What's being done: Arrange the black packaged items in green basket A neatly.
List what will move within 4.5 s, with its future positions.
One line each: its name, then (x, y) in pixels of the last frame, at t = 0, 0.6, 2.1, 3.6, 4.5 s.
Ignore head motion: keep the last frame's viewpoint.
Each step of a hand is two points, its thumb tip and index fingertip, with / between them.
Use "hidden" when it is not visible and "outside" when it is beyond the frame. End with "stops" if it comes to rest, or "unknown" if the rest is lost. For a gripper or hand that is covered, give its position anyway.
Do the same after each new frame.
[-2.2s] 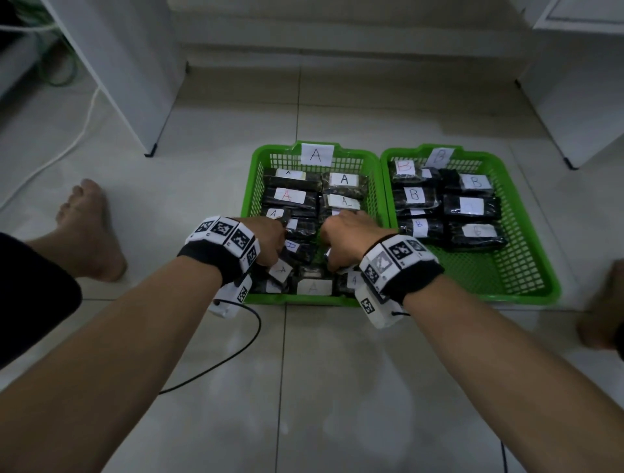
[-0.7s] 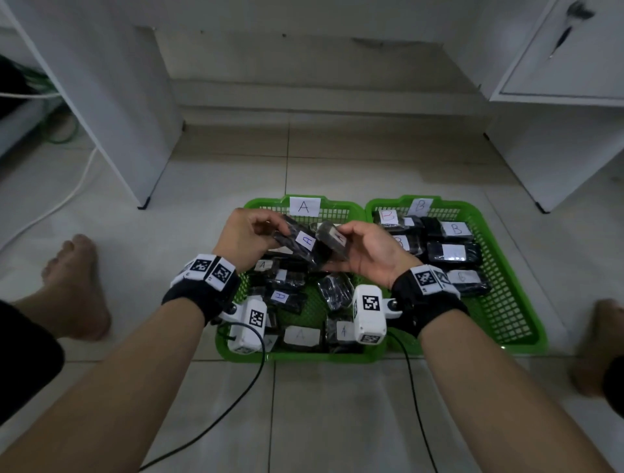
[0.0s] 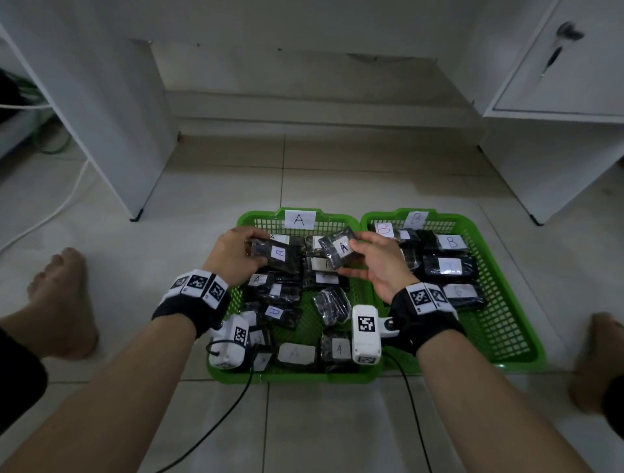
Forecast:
small black packet with bold A label: (339, 248) (340, 247) (309, 259) stops
small black packet with B label: (331, 305) (331, 305) hidden (340, 280) hidden
left hand: (264, 260)/(267, 238) (269, 271)/(280, 249) (284, 311)/(295, 294) (275, 305)/(287, 287) (266, 289)/(257, 283)
right hand: (349, 246)/(347, 240) (342, 264)/(343, 225) (321, 315)/(330, 300) (341, 287)/(342, 275) (310, 302)/(312, 313)

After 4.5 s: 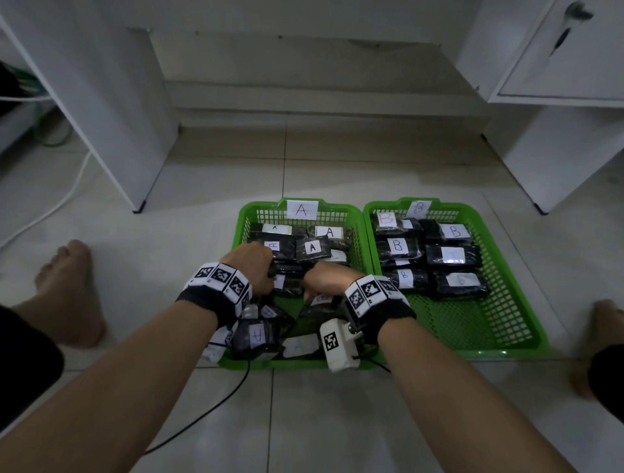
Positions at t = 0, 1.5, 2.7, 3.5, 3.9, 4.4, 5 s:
small black packet with B label: hidden (360, 232) (343, 237) (367, 215) (362, 220) (336, 230) (341, 229)
small black packet with A label: hidden (276, 237) (304, 238) (344, 258) stops
left hand: (269, 278)/(261, 272) (281, 235)/(280, 238) (307, 253)/(312, 223) (350, 259)/(346, 245) (345, 275)/(344, 241) (300, 249)/(296, 227) (300, 246)/(299, 240)
right hand: (313, 292)/(315, 301) (360, 253)/(365, 219) (344, 246)/(345, 220) (361, 225)/(374, 209) (357, 231)/(370, 213) (335, 245)/(339, 223) (348, 245)/(347, 228)

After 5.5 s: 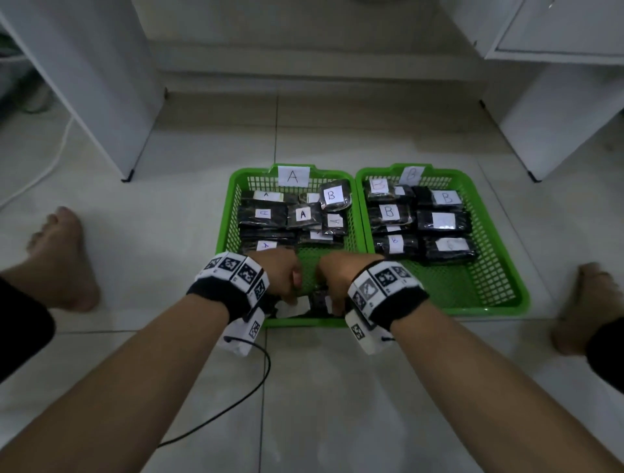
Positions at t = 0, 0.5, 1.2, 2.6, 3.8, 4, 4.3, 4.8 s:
small black packet with blue A label: hidden (316, 269) (258, 189) (286, 175) (298, 192) (302, 193) hidden hidden
black packet with thin A label: (331, 270) (330, 234) (333, 211) (331, 182) (356, 191) (352, 194) (341, 197) (303, 201)
left hand: (294, 304)/(294, 294) (315, 269)/(319, 262) (261, 205)/(261, 176) (283, 186)/(278, 176) (294, 207)/(301, 189) (295, 205)/(302, 191) (305, 221)/(305, 194) (297, 188)/(295, 185)
right hand: (338, 317)/(330, 291) (327, 238)/(323, 230) (335, 207)/(333, 205) (318, 205)/(330, 168) (335, 208)/(365, 178) (332, 210)/(357, 186) (324, 219)/(344, 191) (303, 231)/(303, 176)

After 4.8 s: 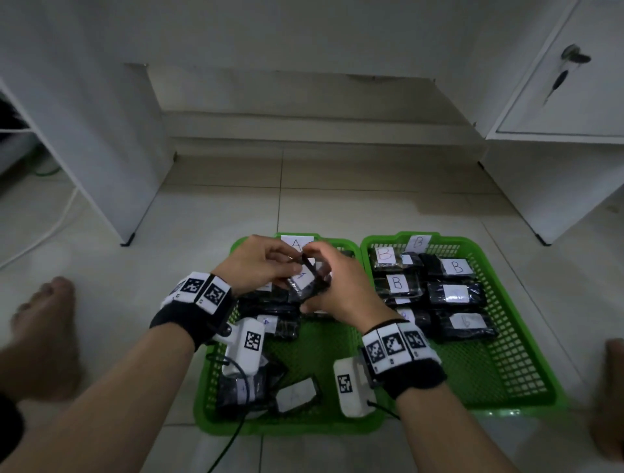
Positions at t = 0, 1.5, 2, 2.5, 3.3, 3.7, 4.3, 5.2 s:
black packet with thin A label: (306, 279) (253, 289) stops
long black packet with large A label: hidden (242, 360) (248, 338) (248, 307) (297, 268) (291, 268) (249, 317) (267, 319)
left hand: (300, 265)/(298, 260) (237, 367)/(246, 346) (244, 319)/(256, 306) (235, 295)/(247, 285) (284, 284)/(277, 284) (293, 327)/(291, 307) (223, 311)/(236, 295) (245, 336)/(254, 334)
right hand: (306, 313)/(307, 251) (265, 374)/(273, 364) (270, 369)/(269, 368) (278, 322)/(272, 310) (310, 274)/(325, 249) (280, 292)/(289, 280) (264, 330)/(265, 304) (301, 407)/(301, 381)

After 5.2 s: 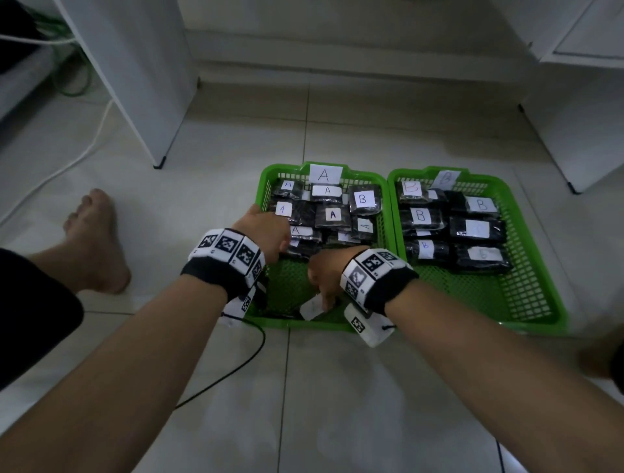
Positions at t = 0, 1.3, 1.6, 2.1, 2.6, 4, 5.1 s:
black packet with wide faint A label: (314, 306) (364, 197) (375, 193) (341, 182) (344, 217) (354, 170) (361, 215)
wide black packet with blue A label: hidden (319, 195) (326, 210) stops
small square black packet with A label: hidden hidden hidden hidden hidden (314, 172) (320, 188)
left hand: (277, 249)/(285, 248) (315, 218)/(317, 181) (320, 224)/(325, 194) (313, 214)/(311, 209) (296, 322)/(283, 304) (302, 164)/(305, 160) (323, 202)/(320, 182)
right hand: (325, 312)/(325, 292) (358, 216)/(366, 190) (371, 208)/(375, 188) (342, 192)/(347, 180) (344, 235)/(345, 214) (352, 172)/(353, 170) (363, 229)/(360, 210)

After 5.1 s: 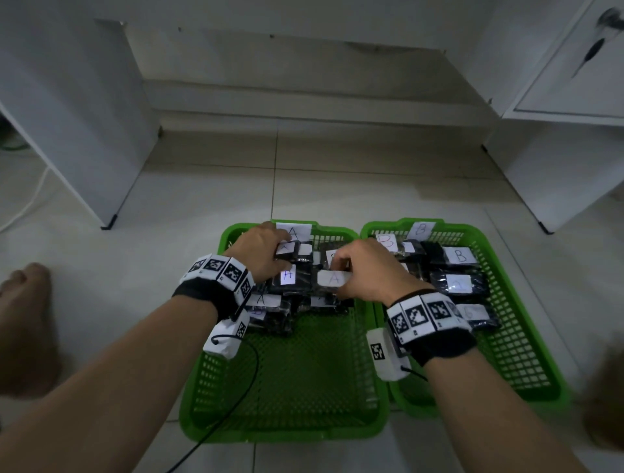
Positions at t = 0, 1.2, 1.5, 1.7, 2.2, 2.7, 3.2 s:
left hand: (291, 266)/(287, 241) (306, 262)/(303, 245) (293, 254)/(286, 242) (288, 253)/(280, 238) (286, 256)/(272, 241) (336, 265)/(336, 243) (327, 248)/(333, 234)
right hand: (336, 297)/(332, 274) (340, 280)/(339, 259) (322, 279)/(323, 271) (318, 273)/(322, 271) (350, 266)/(359, 267) (367, 286)/(376, 276) (364, 285)/(371, 277)

